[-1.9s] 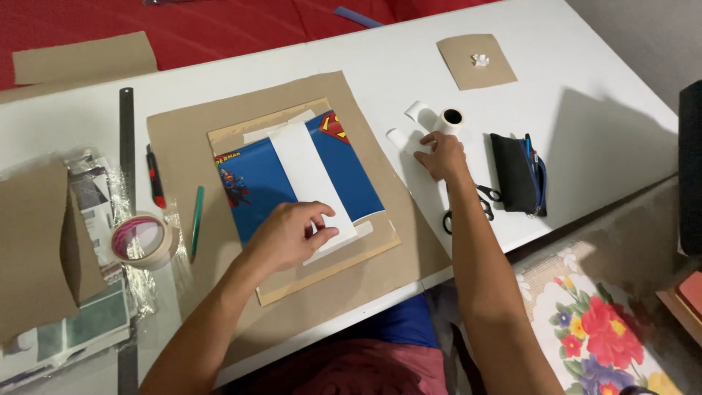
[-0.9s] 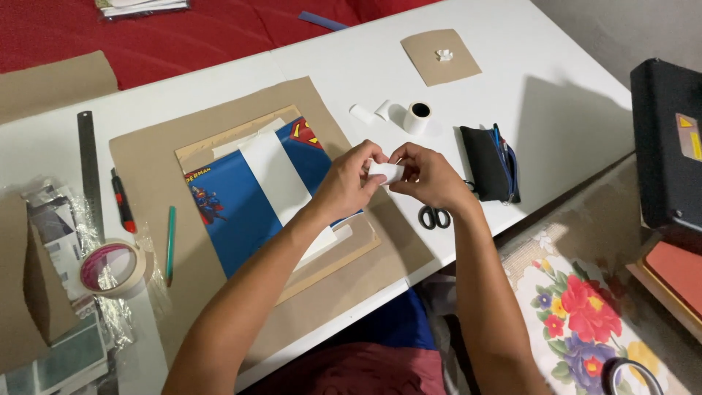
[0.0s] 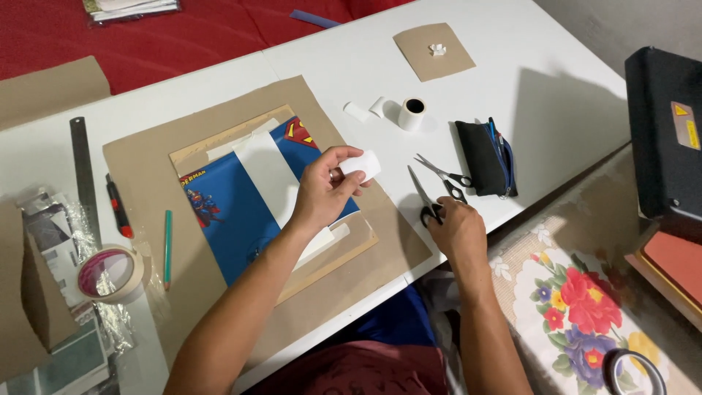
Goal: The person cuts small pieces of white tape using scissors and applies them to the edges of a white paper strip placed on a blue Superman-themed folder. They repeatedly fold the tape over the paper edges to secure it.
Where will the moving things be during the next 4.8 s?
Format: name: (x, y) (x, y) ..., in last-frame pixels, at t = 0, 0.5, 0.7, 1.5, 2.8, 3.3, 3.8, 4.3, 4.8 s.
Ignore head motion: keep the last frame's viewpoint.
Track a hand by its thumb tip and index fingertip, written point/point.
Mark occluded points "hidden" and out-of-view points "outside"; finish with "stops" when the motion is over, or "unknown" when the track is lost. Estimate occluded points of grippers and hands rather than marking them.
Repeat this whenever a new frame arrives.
large black-handled scissors: (426, 201) (415, 207) (405, 227) (402, 207) (397, 203) (396, 198) (396, 208) (396, 204) (400, 197)
white tape piece: (361, 166) (356, 169) (372, 175) (384, 175) (385, 170) (382, 169) (386, 163) (387, 167) (379, 166)
left hand: (364, 176)/(363, 157) (363, 176)/(357, 160) (372, 182)/(369, 166) (387, 182)/(383, 165) (382, 172)/(379, 159) (384, 173)/(379, 157) (388, 167)/(382, 165) (392, 174)/(385, 173) (385, 173)/(380, 171)
right hand: (434, 221)/(439, 204) (403, 231)/(405, 203) (390, 248)/(386, 212) (385, 231)/(388, 212) (379, 221)/(383, 210) (377, 221)/(386, 210) (381, 228)/(380, 213) (377, 229)/(381, 217) (379, 218)/(389, 211)

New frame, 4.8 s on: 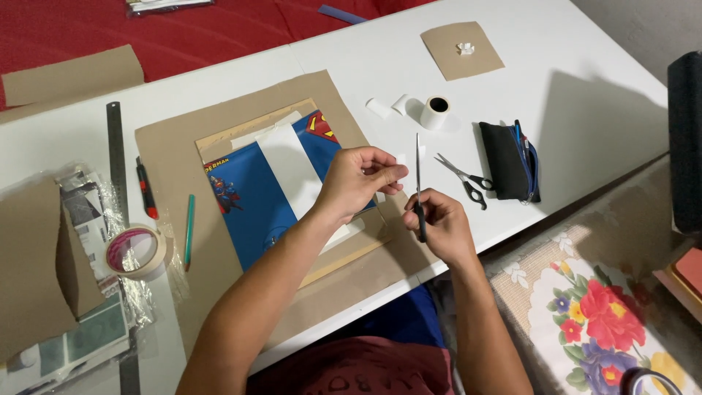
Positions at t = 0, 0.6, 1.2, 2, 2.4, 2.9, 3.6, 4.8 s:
large black-handled scissors: (419, 195) (444, 175) (436, 175) stops
white tape piece: (400, 162) (364, 172) (365, 194) (359, 201) (360, 206) (357, 212) (345, 218) (339, 195)
left hand: (406, 170)/(400, 167) (369, 178)/(364, 163) (355, 194)/(356, 185) (356, 205)/(361, 201) (355, 209)/(362, 207) (348, 207)/(359, 212) (331, 214)/(346, 220) (138, 207)/(130, 210)
right hand: (396, 215)/(407, 208) (439, 195)/(456, 175) (440, 203)/(445, 189) (362, 207)/(360, 206) (363, 210)/(362, 208) (358, 216)/(362, 211) (346, 215)/(348, 219) (356, 188)/(360, 176)

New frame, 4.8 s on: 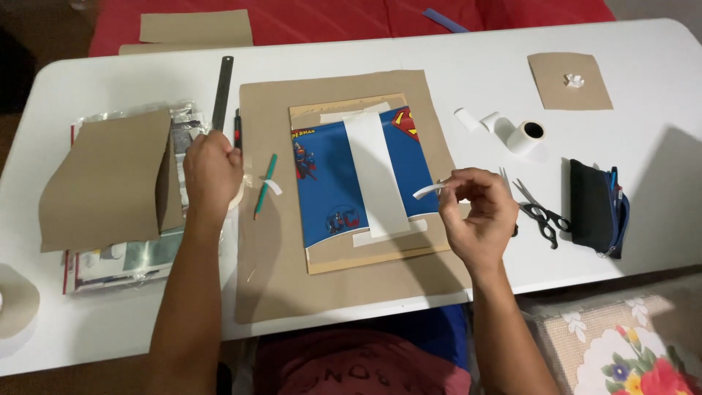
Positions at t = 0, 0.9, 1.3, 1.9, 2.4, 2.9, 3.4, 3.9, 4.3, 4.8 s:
white tape piece: (428, 190) (376, 200) (371, 206) (369, 210) (368, 210) (368, 211) (367, 210) (368, 211) (366, 210) hidden
left hand: (234, 153)/(227, 153) (375, 198)/(373, 180) (370, 211)/(368, 195) (368, 211)/(365, 193) (365, 214)/(366, 193) (362, 209)/(355, 182) (370, 221)/(362, 193) (371, 222)/(362, 191) (385, 197)/(368, 178) (407, 207)/(399, 194)
right hand: (446, 187)/(456, 176) (389, 207)/(383, 208) (387, 228)/(383, 222) (387, 240)/(376, 229) (386, 240)/(376, 229) (389, 241)/(378, 230) (390, 242)/(377, 231) (390, 244)/(377, 231) (417, 230)/(412, 210) (451, 207)/(457, 192)

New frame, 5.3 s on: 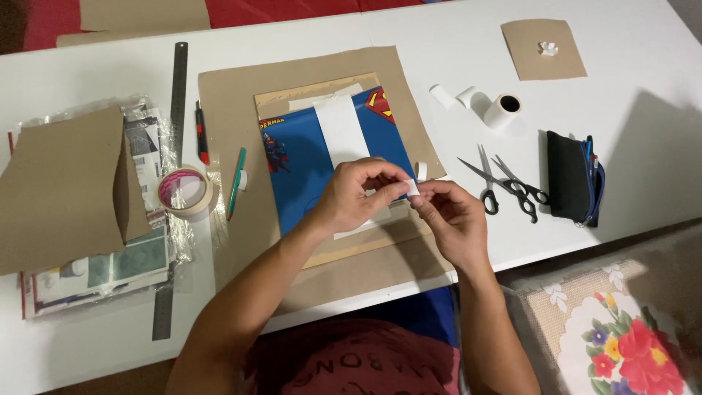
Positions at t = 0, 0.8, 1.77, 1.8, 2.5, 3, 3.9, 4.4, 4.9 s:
small white tape strip: (411, 188) (405, 192) (391, 229) (391, 229) (396, 216) (401, 218) (431, 192) (401, 182) (344, 153)
white tape backing scrap: hidden hidden hidden hidden hidden hidden (217, 124) (202, 139) (189, 153)
left hand: (405, 186)/(409, 179) (364, 204)/(368, 192) (386, 232)/(389, 234) (386, 232)/(390, 234) (392, 214)/(395, 221) (399, 217)/(401, 221) (204, 133)/(209, 131) (228, 135)/(227, 129) (345, 147)/(343, 131)
right hand: (410, 200)/(415, 187) (409, 201)/(409, 189) (407, 223)/(392, 217) (407, 223)/(392, 216) (405, 217)/(395, 198) (396, 225)/(405, 215) (451, 192)/(451, 185) (415, 188)/(413, 179) (351, 162)/(344, 151)

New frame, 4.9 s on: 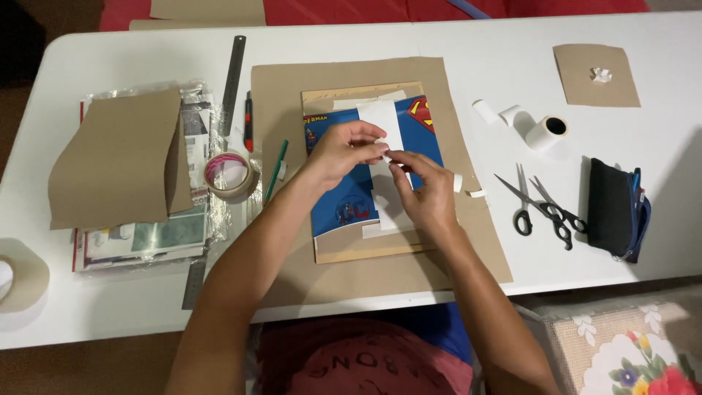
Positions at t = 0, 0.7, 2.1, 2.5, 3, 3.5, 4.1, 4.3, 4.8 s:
small white tape strip: (385, 155) (369, 154) stops
left hand: (386, 149)/(385, 134) (370, 161)/(374, 140) (366, 159)/(366, 136) (367, 163)/(362, 142) (365, 156)/(362, 132) (364, 167)/(366, 139) (380, 99)/(364, 97) (377, 96)/(359, 100) (407, 167)/(405, 161)
right hand: (392, 165)/(387, 153) (373, 195)/(372, 180) (381, 195)/(372, 182) (381, 195)/(370, 181) (381, 194)/(370, 181) (381, 193)/(369, 181) (429, 180)/(424, 160) (459, 191)/(470, 164) (456, 189)/(458, 173)

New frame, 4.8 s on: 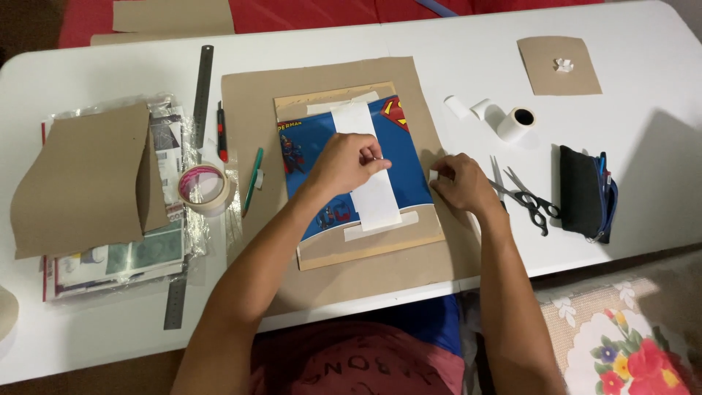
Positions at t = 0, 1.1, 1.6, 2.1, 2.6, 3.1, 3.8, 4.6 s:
small white tape strip: (433, 174) (421, 182) (427, 187) (430, 188) (420, 197) (380, 162) (339, 117) (339, 125)
white tape backing scrap: hidden hidden hidden hidden hidden (444, 162) (454, 128) (454, 128)
left hand: (383, 166)/(381, 161) (414, 186)/(420, 180) (415, 189)/(425, 179) (424, 199)/(433, 187) (419, 192)/(422, 194) (372, 152)/(377, 156) (333, 107)/(339, 110) (338, 132)/(338, 119)
right hand: (434, 184)/(435, 169) (433, 179)/(430, 172) (438, 187)/(434, 187) (439, 186)/(437, 194) (426, 190)/(425, 199) (456, 166)/(456, 169) (390, 141)/(389, 126) (345, 129)/(341, 120)

